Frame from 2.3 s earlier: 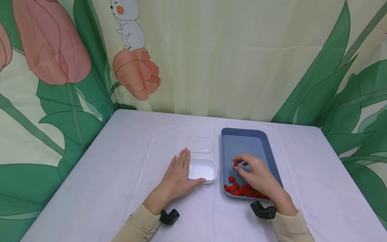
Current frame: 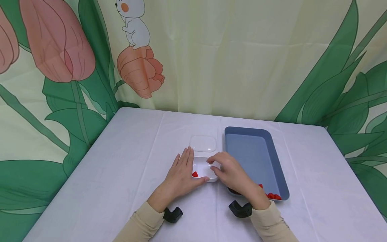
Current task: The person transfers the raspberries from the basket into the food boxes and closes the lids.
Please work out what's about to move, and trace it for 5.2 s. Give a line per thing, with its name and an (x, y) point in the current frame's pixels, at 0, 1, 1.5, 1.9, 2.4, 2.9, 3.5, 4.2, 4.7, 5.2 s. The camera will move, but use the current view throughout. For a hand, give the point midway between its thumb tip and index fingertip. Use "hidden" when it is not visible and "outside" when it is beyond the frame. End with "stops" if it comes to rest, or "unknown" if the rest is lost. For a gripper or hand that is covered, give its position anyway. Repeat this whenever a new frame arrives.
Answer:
red raspberry: (235, 178) (235, 178) (235, 178) (235, 178) (235, 178) (235, 179) (235, 179) (235, 171) (234, 165) (231, 163)
right hand: (212, 166) (233, 162) (236, 165) (235, 168) (235, 171) (234, 177) (233, 178) (235, 173) (233, 167) (231, 165)

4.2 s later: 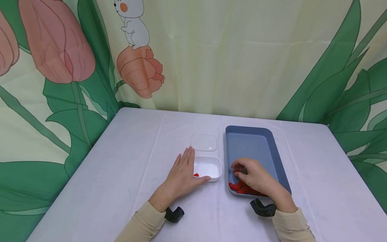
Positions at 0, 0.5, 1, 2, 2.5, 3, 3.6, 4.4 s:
red raspberry: (236, 170) (235, 164) (232, 162) (215, 163) (211, 164) (207, 166) (216, 174) (216, 174)
right hand: (236, 172) (234, 167) (232, 164) (215, 164) (211, 165) (206, 167) (209, 166) (222, 161)

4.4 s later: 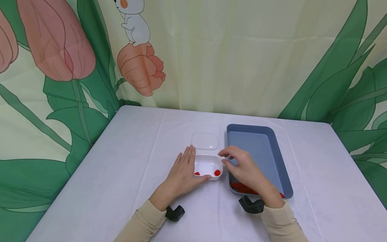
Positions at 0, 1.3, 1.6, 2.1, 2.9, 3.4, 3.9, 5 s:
red raspberry: hidden (242, 182) (242, 182) (242, 182) (242, 181) (242, 181) (242, 176) (239, 166)
right hand: (223, 160) (242, 169) (241, 172) (241, 177) (243, 182) (243, 181) (243, 176) (241, 167)

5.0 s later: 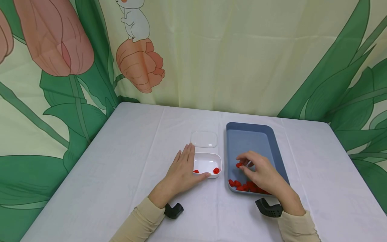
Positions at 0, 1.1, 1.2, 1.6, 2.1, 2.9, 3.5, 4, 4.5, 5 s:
red raspberry: (239, 165) (229, 160) (229, 160) (221, 160) (213, 162) (213, 162) (212, 165) (206, 168) stops
right hand: (241, 166) (232, 161) (231, 161) (224, 160) (215, 162) (214, 162) (215, 162) (216, 162) (223, 160) (233, 161)

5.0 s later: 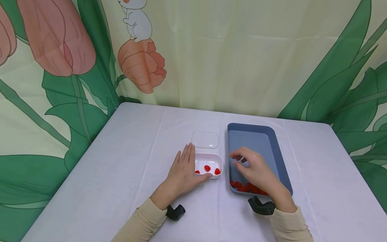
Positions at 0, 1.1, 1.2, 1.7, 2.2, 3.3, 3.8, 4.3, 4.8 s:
red raspberry: hidden (263, 184) (263, 184) (263, 184) (263, 184) (262, 181) (260, 174) (260, 166) (256, 162)
right hand: (234, 162) (254, 165) (255, 165) (260, 168) (260, 175) (261, 180) (260, 175) (261, 166) (256, 163)

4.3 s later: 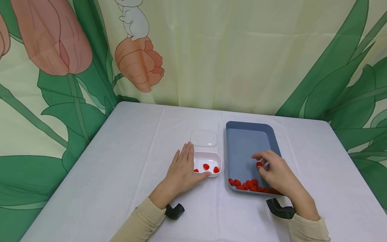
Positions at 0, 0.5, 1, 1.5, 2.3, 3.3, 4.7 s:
red raspberry: (259, 164) (254, 160) (245, 158) (234, 157) (221, 157) (212, 161) (211, 168)
right hand: (259, 164) (255, 161) (245, 158) (234, 158) (221, 158) (211, 163) (226, 157)

